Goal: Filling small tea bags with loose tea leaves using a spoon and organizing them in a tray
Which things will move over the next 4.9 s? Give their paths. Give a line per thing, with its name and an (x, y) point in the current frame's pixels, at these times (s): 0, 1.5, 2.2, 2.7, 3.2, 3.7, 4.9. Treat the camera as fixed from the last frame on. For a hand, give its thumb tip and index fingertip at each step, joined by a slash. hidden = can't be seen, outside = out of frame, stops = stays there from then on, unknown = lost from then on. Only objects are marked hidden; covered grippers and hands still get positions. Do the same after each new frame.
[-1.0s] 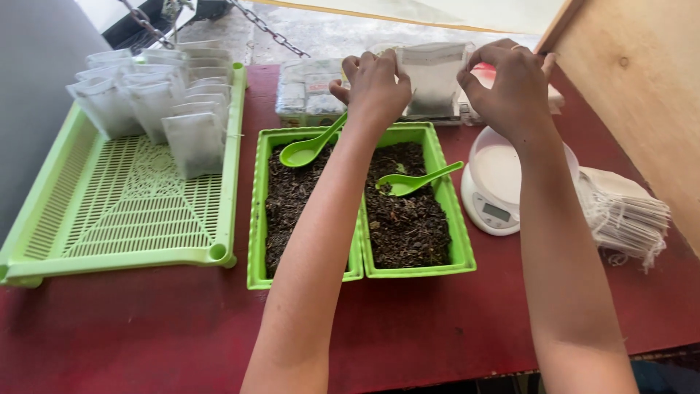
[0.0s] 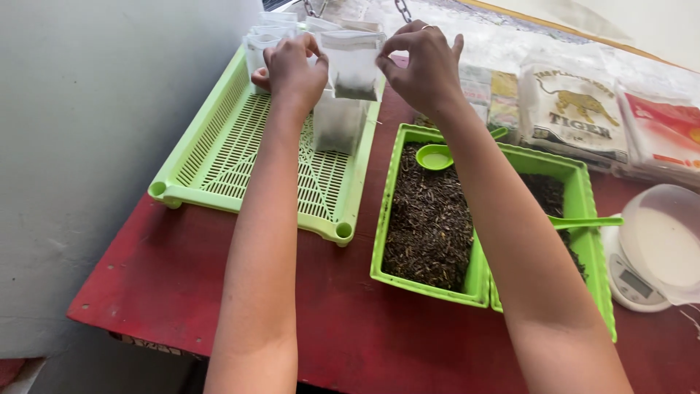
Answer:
filled white tea bag: (352, 66) (303, 88) stops
left hand: (317, 55)/(321, 61) (275, 85)/(280, 72) (330, 61)/(331, 44) (452, 88)/(460, 75) (512, 133)/(502, 147) (603, 155)/(595, 152) outside
right hand: (378, 60)/(378, 59) (329, 84)/(328, 84) (379, 81)/(376, 75) (477, 101)/(475, 99) (532, 154)/(527, 150) (634, 158)/(628, 153) outside

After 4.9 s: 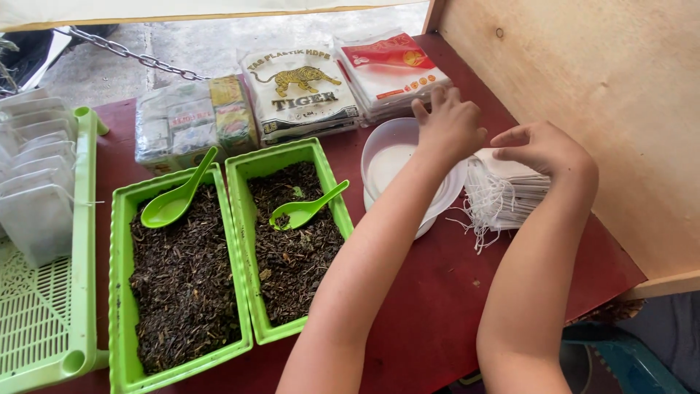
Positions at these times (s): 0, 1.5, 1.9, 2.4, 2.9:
empty white drawstring tea bag: (507, 165) (517, 129) (464, 110) (350, 116) (216, 158)
left hand: (478, 133)/(473, 124) (484, 124)/(495, 119) (435, 100)/(446, 101) (324, 106)/(327, 104) (194, 143)/(198, 139)
right hand: (494, 156)/(491, 146) (508, 115)/(511, 114) (464, 98)/(463, 99) (355, 102)/(357, 103) (226, 139)/(230, 137)

